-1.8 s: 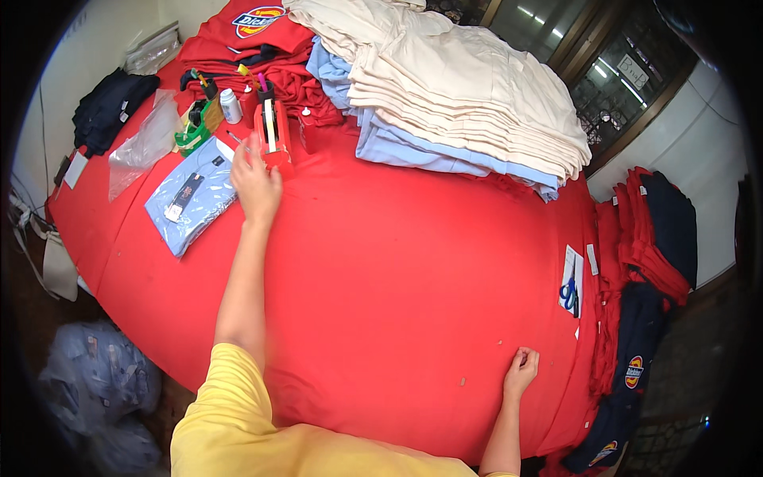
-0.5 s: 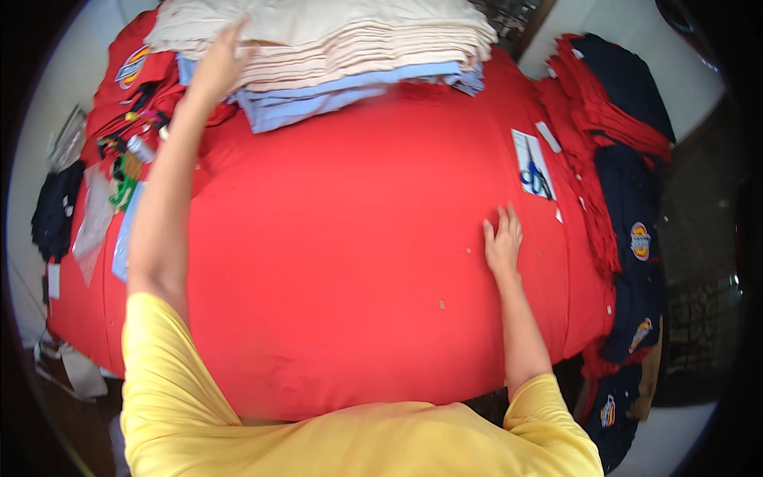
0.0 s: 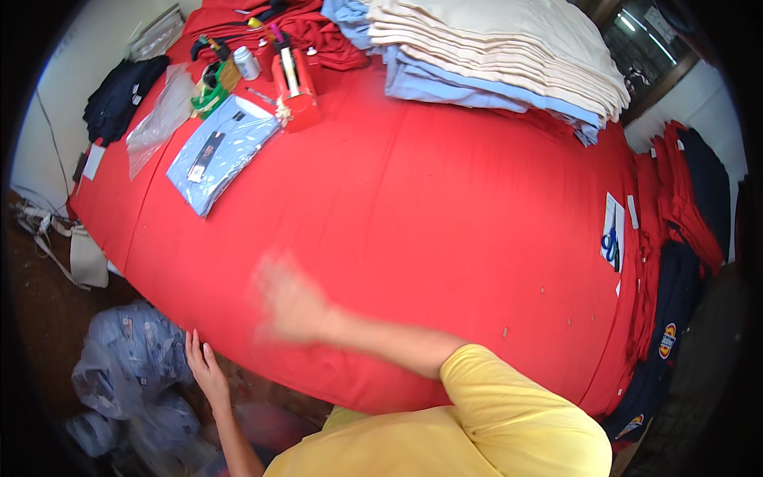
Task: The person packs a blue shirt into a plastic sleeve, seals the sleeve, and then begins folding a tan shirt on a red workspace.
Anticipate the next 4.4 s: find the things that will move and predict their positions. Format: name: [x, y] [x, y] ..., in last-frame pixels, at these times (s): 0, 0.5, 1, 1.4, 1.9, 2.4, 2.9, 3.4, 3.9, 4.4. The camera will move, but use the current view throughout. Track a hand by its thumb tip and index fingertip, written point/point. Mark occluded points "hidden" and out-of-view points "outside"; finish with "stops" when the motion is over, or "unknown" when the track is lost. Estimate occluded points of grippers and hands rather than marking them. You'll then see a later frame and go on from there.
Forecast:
tan shirt: [525, 21] [525, 21] [525, 21] [525, 21] [525, 21] [525, 21] [588, 19] [543, 352] [504, 402] [490, 407]
left hand: [206, 348]/[196, 333] [183, 284]/[193, 266] [313, 247]/[307, 217] [305, 244]/[296, 215] [417, 418]/[440, 394] [481, 184]/[507, 148] [538, 35]/[532, 33] [463, 301]/[448, 271] [401, 295]/[374, 268] [431, 288]/[422, 258]
right hand: [262, 337]/[254, 286] [283, 423]/[269, 411] [551, 220]/[569, 208] [552, 407]/[566, 410] [613, 303]/[626, 298] [551, 432]/[561, 444] [593, 369]/[595, 363] [533, 285]/[535, 271] [520, 331]/[516, 330] [536, 373]/[527, 361]

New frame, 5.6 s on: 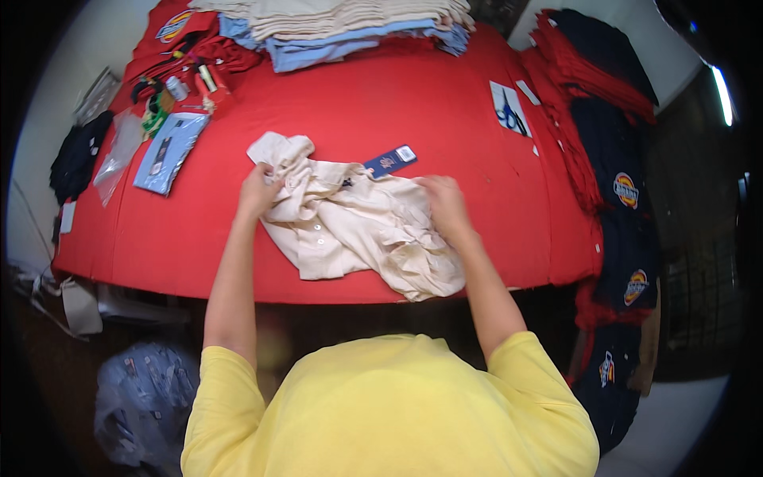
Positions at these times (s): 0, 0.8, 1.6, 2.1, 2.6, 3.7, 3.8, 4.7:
tan shirt: [358, 221] [373, 183] [391, 186] [384, 205] [377, 202] [372, 185] [371, 186] [366, 188]
left hand: [283, 181]/[270, 171] [130, 83]/[134, 73] [290, 273]/[282, 275] [247, 288]/[246, 261] [225, 238]/[216, 219] [288, 136]/[281, 122] [292, 132]/[284, 116] [279, 237]/[254, 221]
right hand: [428, 189]/[420, 182] [583, 101]/[572, 94] [510, 229]/[515, 223] [526, 286]/[536, 276] [494, 246]/[499, 234] [446, 120]/[450, 108] [443, 124]/[450, 112] [486, 210]/[498, 190]

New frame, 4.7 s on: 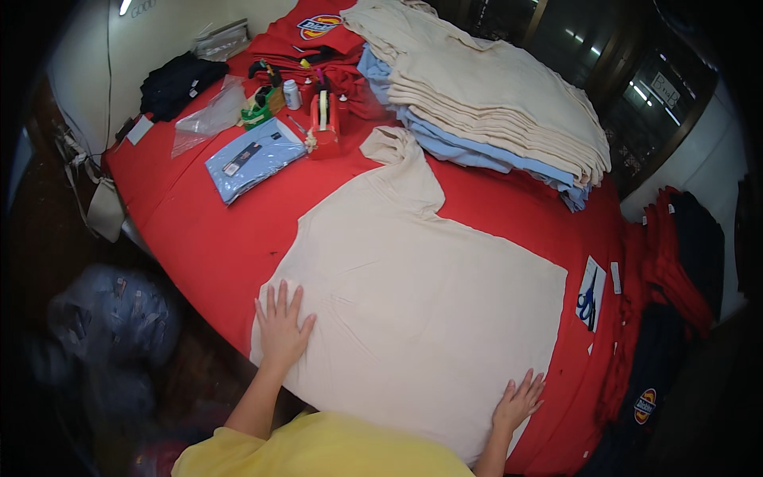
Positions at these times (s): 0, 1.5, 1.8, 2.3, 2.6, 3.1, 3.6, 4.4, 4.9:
tan shirt: [417, 310] [354, 297] [347, 243] stops
cardboard sheet: [223, 27] [223, 27] [223, 27] [223, 27] [223, 27] [220, 31] [208, 33] [183, 170] [216, 378]
left hand: [310, 319]/[295, 291] [253, 319]/[266, 306] [163, 185]/[167, 184] [176, 121]/[174, 105] [177, 125]/[177, 110] [177, 126]/[178, 113] [176, 126]/[177, 111] [165, 178]/[183, 168] [218, 330]/[224, 323]
right hand: [510, 386]/[532, 372] [291, 250]/[296, 221] [194, 190]/[194, 182] [170, 97]/[172, 93] [207, 45]/[212, 42] [224, 33]/[229, 31] [214, 27]/[217, 26] [193, 218]/[197, 218] [272, 437]/[278, 432]

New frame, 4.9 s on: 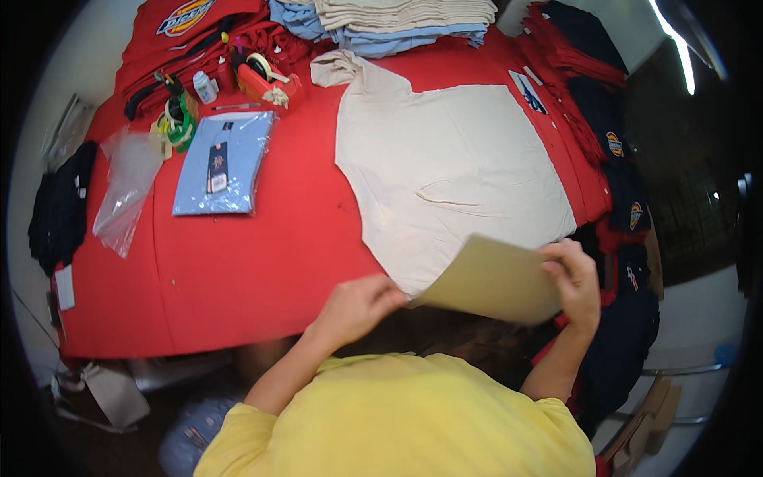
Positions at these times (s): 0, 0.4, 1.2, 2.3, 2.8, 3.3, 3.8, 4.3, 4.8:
tan shirt: [447, 173] [444, 150] [469, 161] [461, 153] [479, 181] [486, 193] [492, 193] [490, 198] [480, 200]
cardboard sheet: [491, 280] [470, 219] [414, 186] [427, 164] hidden hidden hidden hidden [473, 204]
left hand: [393, 296]/[380, 293] [371, 251]/[362, 252] [412, 230]/[399, 211] [412, 203]/[382, 187] [382, 215]/[358, 195] [385, 209]/[386, 185] [399, 222]/[392, 194] [391, 222]/[392, 204] [406, 223]/[387, 176]
right hand: [542, 266]/[541, 258] [467, 159]/[462, 155] [381, 156]/[381, 153] [385, 94]/[385, 86] [383, 203]/[362, 181] [523, 128]/[520, 122] [538, 155]/[536, 144] [474, 204]/[463, 184] [500, 170]/[496, 163]

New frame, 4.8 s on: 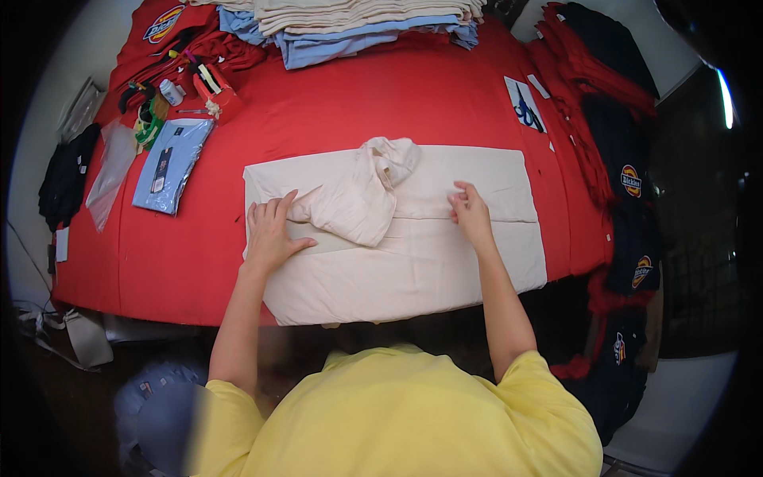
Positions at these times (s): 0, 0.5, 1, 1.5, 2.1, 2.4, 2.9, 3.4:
tan shirt: [393, 233] [392, 233] [394, 230] [401, 228] [389, 233] [388, 236] [366, 238] [377, 198]
left hand: [311, 243]/[293, 192] [310, 244]/[295, 209] [308, 235]/[291, 213] [314, 226]/[289, 213] [306, 221]/[290, 209] [287, 235]/[289, 212] [279, 217]/[283, 213] [279, 214]/[267, 208]
right hand: [449, 195]/[448, 186] [408, 152]/[411, 138] [422, 180]/[416, 171] [418, 176]/[419, 172] [492, 327]/[487, 322] [358, 338]/[363, 326] [343, 289]/[348, 300] [462, 263]/[465, 251]

